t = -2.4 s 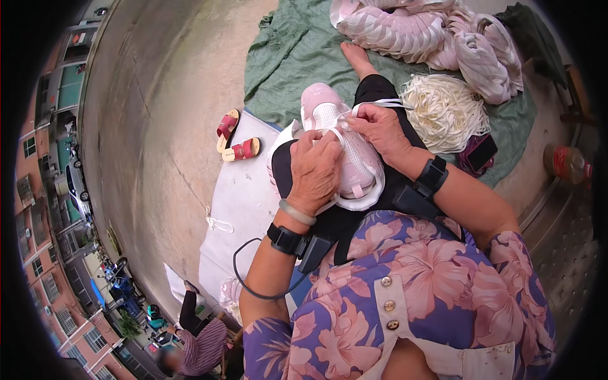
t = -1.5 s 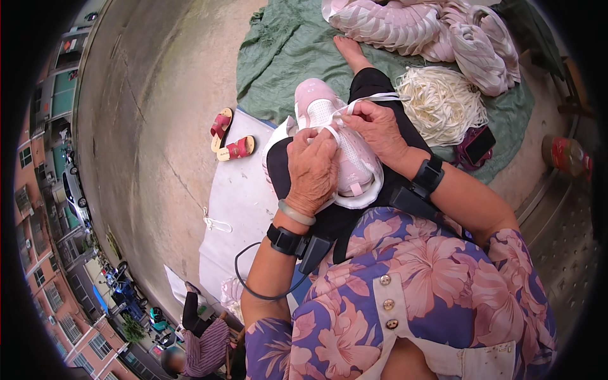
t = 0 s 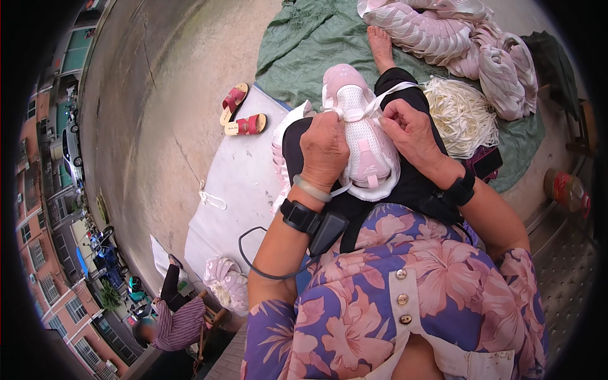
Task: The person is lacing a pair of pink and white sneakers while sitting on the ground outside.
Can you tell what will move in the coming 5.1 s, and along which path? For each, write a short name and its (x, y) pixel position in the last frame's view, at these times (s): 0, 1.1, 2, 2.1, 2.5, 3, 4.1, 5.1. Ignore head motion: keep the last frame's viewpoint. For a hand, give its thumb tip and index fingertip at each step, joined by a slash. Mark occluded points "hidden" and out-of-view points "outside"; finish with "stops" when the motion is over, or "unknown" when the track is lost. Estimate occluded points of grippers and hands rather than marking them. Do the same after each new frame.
white shoelace: (361, 116) (341, 123) (343, 125) (343, 125) (382, 124) (374, 132) (358, 128) (366, 125)
left hand: (341, 118)/(336, 121) (341, 143)/(336, 135) (336, 136)/(343, 126) (336, 134)/(340, 119) (347, 136)/(326, 106) (332, 106)/(318, 93) (315, 101)/(322, 108) (351, 115)/(343, 114)
right hand: (384, 121)/(387, 117) (357, 133)/(357, 120) (345, 137)/(349, 127) (342, 136)/(347, 128) (491, 196)/(495, 198) (439, 163)/(442, 149) (391, 148)/(390, 144) (399, 151)/(405, 133)

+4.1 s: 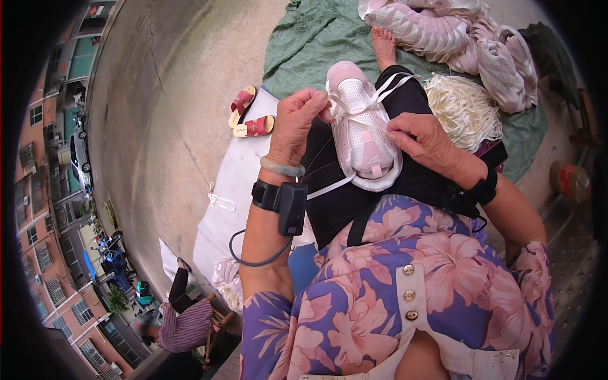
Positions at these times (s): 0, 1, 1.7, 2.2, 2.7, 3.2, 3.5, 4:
pink and white sneaker upper: (362, 124) (367, 127) (373, 128) (377, 133) (369, 127) stops
white shoelace: (361, 118) (369, 115) (377, 101) (377, 97) (358, 115) (338, 127) (333, 123) (351, 115)
left hand: (319, 93)/(326, 101) (353, 106)/(346, 106) (374, 123)/(369, 113) (376, 117)/(371, 111) (290, 143)/(288, 144) (199, 231)/(203, 237) (198, 259)/(204, 262) (152, 256)/(155, 241)
right hand: (394, 136)/(392, 133) (402, 139)/(407, 122) (388, 128)/(390, 114) (388, 124)/(381, 112) (393, 154)/(395, 131) (396, 159)/(398, 134) (391, 155)/(395, 127) (379, 104)/(376, 101)

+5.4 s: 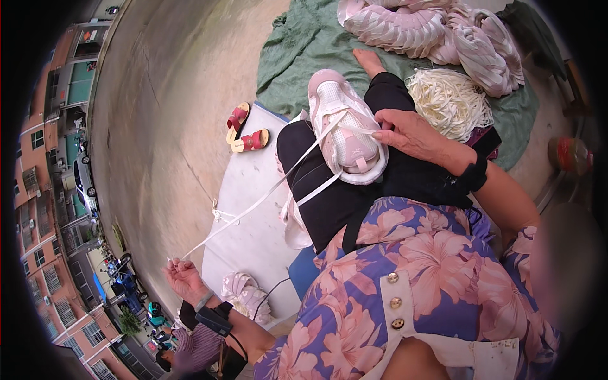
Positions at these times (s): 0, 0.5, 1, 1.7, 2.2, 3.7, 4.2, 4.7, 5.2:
pink and white sneaker upper: (345, 127) (343, 126) (343, 126) (343, 126) (343, 126) (341, 122) (337, 121) (334, 121) (328, 121)
white shoelace: (333, 123) (331, 116) (340, 118) (334, 113) (336, 113) (339, 133) (352, 129) (347, 124) (353, 126)
left hand: (163, 267)/(170, 265) (175, 198)/(171, 191) (247, 140)/(244, 131) (339, 126)/(335, 107) (341, 132)/(337, 108) (427, 186)/(417, 194) (443, 187)/(435, 183) (448, 168)/(452, 163) (456, 180)/(459, 168)
right hand: (380, 130)/(378, 122) (570, 84)/(562, 64) unknown

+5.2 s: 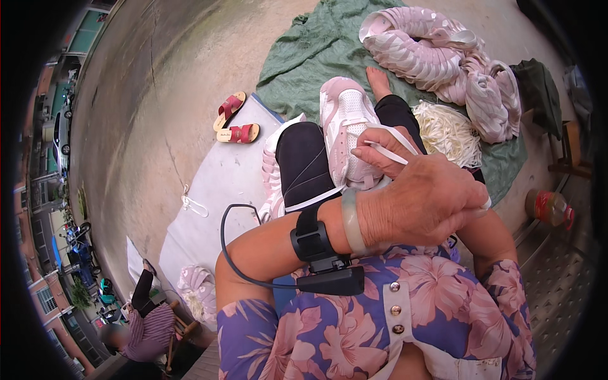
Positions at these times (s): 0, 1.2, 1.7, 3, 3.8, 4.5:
white shoelace: (384, 146) (358, 133) (354, 131) (349, 124) stops
left hand: (470, 217)/(475, 208) (322, 153)/(326, 135) (221, 175)/(220, 171) (328, 123)/(333, 131) (328, 127)/(326, 127) (324, 126)/(323, 125)
right hand: (365, 161)/(361, 146) (402, 145)/(396, 131) (506, 135)/(504, 127) (376, 114)/(373, 120) (377, 120)/(377, 119) (377, 126)/(377, 114)

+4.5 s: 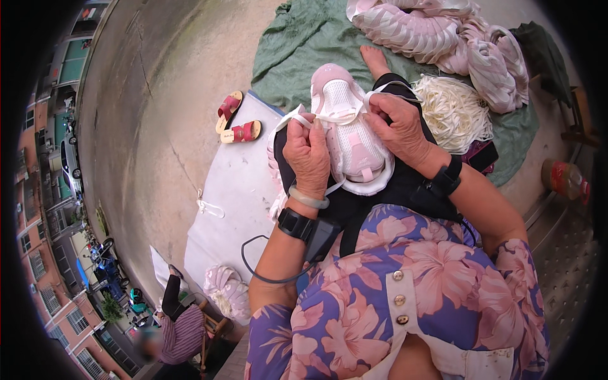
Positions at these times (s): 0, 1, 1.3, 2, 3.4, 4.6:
white shoelace: (340, 118) (346, 117) (333, 118) (345, 112) (350, 121) (356, 103)
left hand: (316, 122)/(315, 121) (350, 143)/(322, 119) (336, 143)/(323, 124) (340, 131)/(342, 118) (311, 121)/(312, 117) (354, 124)/(352, 119)
right hand: (372, 115)/(370, 102) (371, 121)/(375, 113) (343, 140)/(342, 133) (346, 124)/(347, 124) (394, 140)/(388, 126) (364, 141)/(365, 110)

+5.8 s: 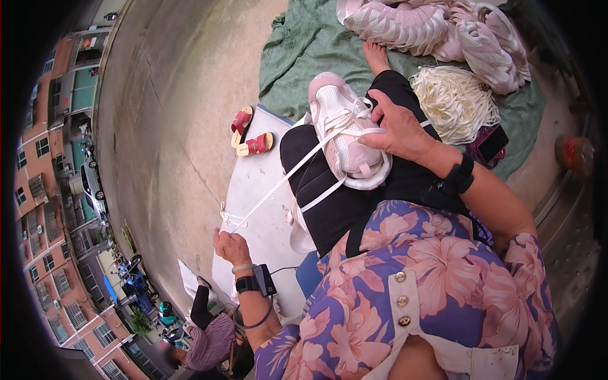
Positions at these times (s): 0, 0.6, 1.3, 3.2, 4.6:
white shoelace: (334, 132) (343, 122) (337, 134) (337, 119) (339, 128)
left hand: (233, 230)/(232, 232) (327, 145)/(322, 142) (290, 194)/(290, 198) (317, 124)/(324, 133) (320, 141)/(324, 145)
right hand: (367, 136)/(370, 95) (370, 103)/(365, 97) (371, 120)/(367, 113) (351, 105)/(349, 107) (359, 122)/(363, 119)

